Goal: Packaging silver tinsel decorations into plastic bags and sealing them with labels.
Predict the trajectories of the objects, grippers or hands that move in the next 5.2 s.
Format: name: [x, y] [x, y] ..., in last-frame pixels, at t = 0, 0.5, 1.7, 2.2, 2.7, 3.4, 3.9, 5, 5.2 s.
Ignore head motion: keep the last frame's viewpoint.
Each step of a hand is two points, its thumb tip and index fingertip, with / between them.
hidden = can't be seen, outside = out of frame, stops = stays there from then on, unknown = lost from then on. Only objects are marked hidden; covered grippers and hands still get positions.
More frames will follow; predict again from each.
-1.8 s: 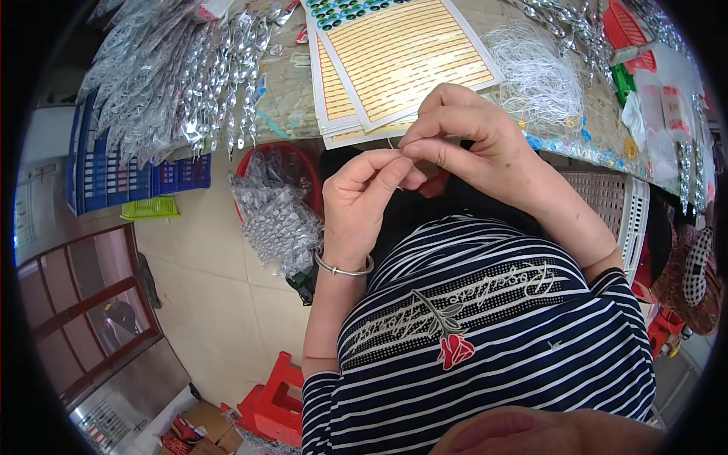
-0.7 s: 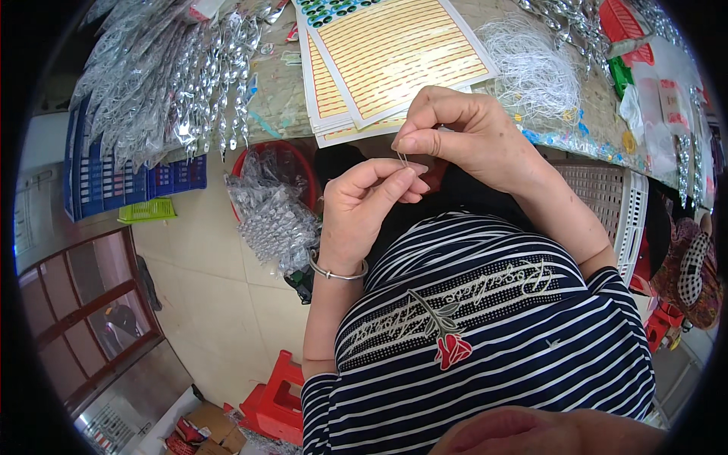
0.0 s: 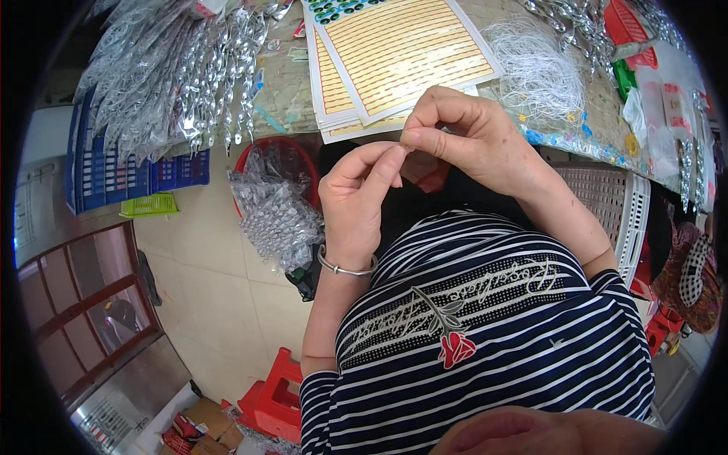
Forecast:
left hand: [399, 157]/[404, 145] [401, 161]/[406, 152] [402, 157]/[405, 148] [407, 163]/[409, 161] [404, 165]/[408, 163] [403, 166]/[402, 160] stops
right hand: [413, 135]/[412, 142] [423, 150]/[405, 141] [422, 169]/[418, 159] [423, 142]/[426, 148] [406, 143]/[403, 153] [422, 154]/[417, 145] [414, 152]/[418, 149] [423, 141]/[410, 145] [411, 159]/[400, 141]

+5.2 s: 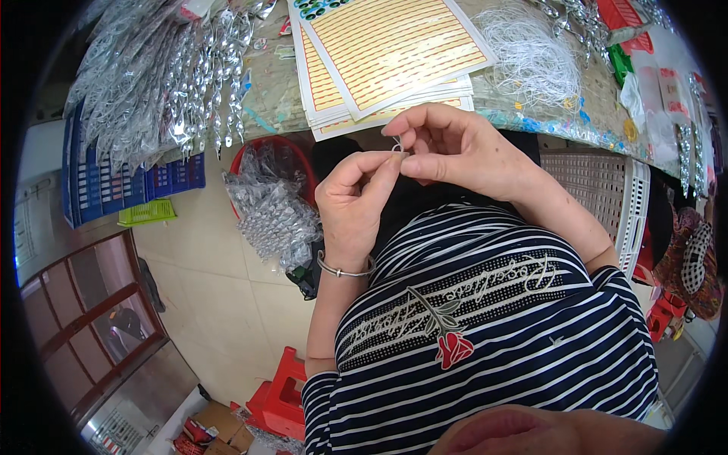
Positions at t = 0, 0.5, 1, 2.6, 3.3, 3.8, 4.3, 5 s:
bunch of silver spiral decorations: hidden hidden hidden [214, 70] [243, 88] [242, 87] [232, 85] [232, 85]
silver spiral decoration with white string: [399, 150] [401, 153] [323, 199] [291, 100] [291, 100] [291, 100] hidden hidden
left hand: [393, 164]/[396, 156] [399, 163]/[398, 156] [397, 182]/[402, 178] [239, 112]/[231, 96] [214, 124]/[211, 108] [208, 132]/[208, 110] [214, 125]/[200, 119] [209, 117]/[198, 111]
right hand: [405, 154]/[392, 136] [412, 154]/[401, 152] [489, 34]/[488, 59] [282, 62]/[245, 69] [277, 64]/[235, 79] [302, 64]/[238, 87] [245, 74]/[203, 79] [214, 63]/[193, 67]

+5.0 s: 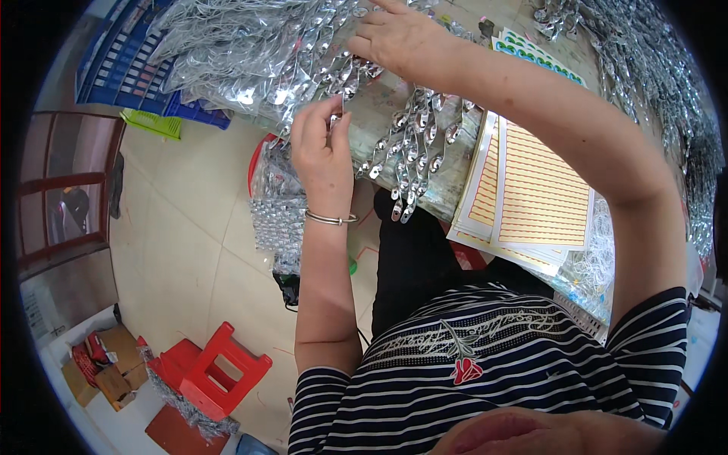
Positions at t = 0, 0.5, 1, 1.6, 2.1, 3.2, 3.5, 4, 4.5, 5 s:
bunch of silver spiral decorations: [419, 123] [419, 123] [419, 123] [423, 134] [422, 136] [441, 130] [532, 20] [665, 101] [599, 260] [565, 299]
left hand: [346, 119]/[339, 103] [344, 137]/[333, 107] [337, 159]/[321, 133] [345, 211]/[344, 190] [344, 219]/[349, 200] [370, 100]/[363, 72] [360, 99]/[361, 77] [366, 89]/[355, 73] [529, 161]/[512, 119] [559, 260]/[566, 250]
right hand: [383, 57]/[358, 40] [378, 60]/[346, 45] [386, 41]/[367, 27] [444, 149]/[387, 122] [451, 157]/[389, 129] [445, 118]/[430, 117] [515, 15]/outside unknown

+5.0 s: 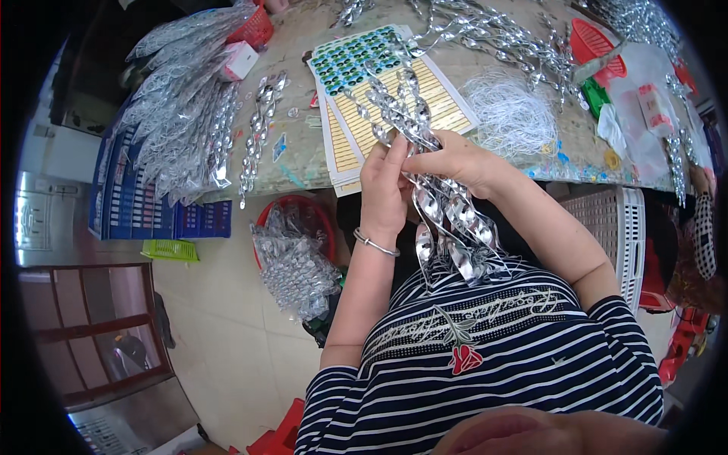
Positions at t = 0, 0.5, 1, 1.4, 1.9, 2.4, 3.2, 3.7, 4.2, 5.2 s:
bunch of silver spiral decorations: [427, 165] [423, 166] [416, 167] [417, 167] [413, 167] [417, 168] [414, 169] stops
left hand: [393, 143]/[406, 133] [391, 137]/[399, 128] [380, 144]/[387, 139] [380, 144]/[389, 137] [399, 147]/[386, 133] [389, 155]/[385, 133] [378, 161]/[380, 132] [373, 166]/[378, 132] [370, 167]/[372, 151] [372, 168]/[372, 144]
right hand: [404, 167]/[400, 164] [430, 178]/[419, 164] [429, 171]/[417, 161] [435, 171]/[420, 158] [433, 175]/[419, 162] [434, 170]/[422, 157] [432, 176]/[420, 160] [432, 174]/[420, 158] [432, 175]/[420, 159] [432, 182]/[416, 159]

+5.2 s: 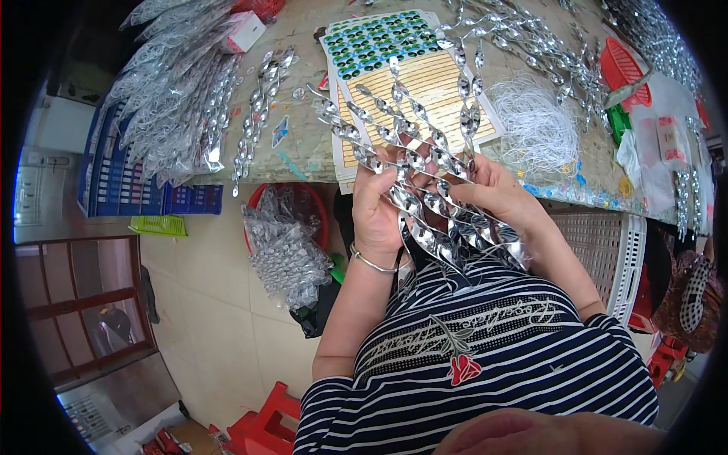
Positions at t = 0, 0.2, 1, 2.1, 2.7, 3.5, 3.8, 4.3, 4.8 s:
bunch of silver spiral decorations: [428, 180] [428, 181] [410, 179] [286, 237] [287, 235] [319, 181] [327, 182] [317, 227] [295, 241]
silver spiral decoration: hidden hidden hidden [265, 105] [251, 108] [324, 82] [327, 92] [334, 108] [322, 103]
silver spiral decoration: hidden hidden hidden hidden hidden hidden [313, 236] [374, 196] [353, 198]
left hand: [388, 172]/[390, 144] [402, 159]/[399, 129] [405, 162]/[398, 130] [270, 223]/[266, 200] [267, 225]/[263, 204] [314, 161]/[322, 157] [318, 160]/[319, 138] [315, 206]/[322, 188] [289, 225]/[291, 202]
right hand: [452, 194]/[435, 165] [448, 195]/[431, 164] [429, 205]/[418, 183] [285, 107]/[274, 106] [272, 86]/[262, 86] [349, 91]/[355, 85] [349, 90]/[354, 83] [373, 109]/[377, 102] [353, 104]/[369, 99]

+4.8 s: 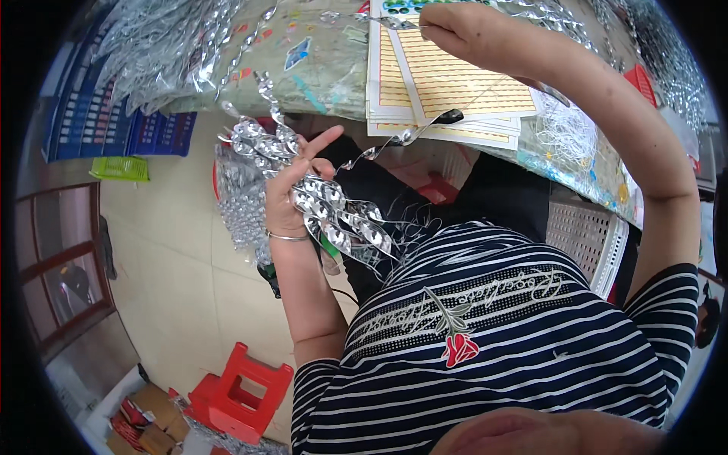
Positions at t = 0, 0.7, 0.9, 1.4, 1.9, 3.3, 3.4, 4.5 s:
bunch of silver spiral decorations: [305, 184] [374, 118] [347, 128] [293, 163] [270, 194] [250, 213] [254, 209] [423, 123]
silver spiral decoration: [392, 23] outside outside [404, 13] [332, 59] [301, 26] [301, 26] hidden
silver spiral decoration: [398, 140] [430, 92] [396, 101] [333, 130] hidden hidden hidden hidden
yellow sheet with green stickers: [455, 57] [455, 57] [452, 41] [425, 62] [415, 71] [422, 60] stops
left hand: [301, 164]/[305, 135] [394, 129]/[411, 108] [372, 138]/[381, 108] [325, 162]/[324, 126] [287, 188]/[283, 142] [208, 197]/[208, 181] [212, 197]/[211, 180] [424, 88]/[455, 81]
right hand: [433, 35]/[442, 37] outside outside [385, 52]/[389, 21] [336, 44]/[351, 58] outside outside [478, 132]/[466, 101]

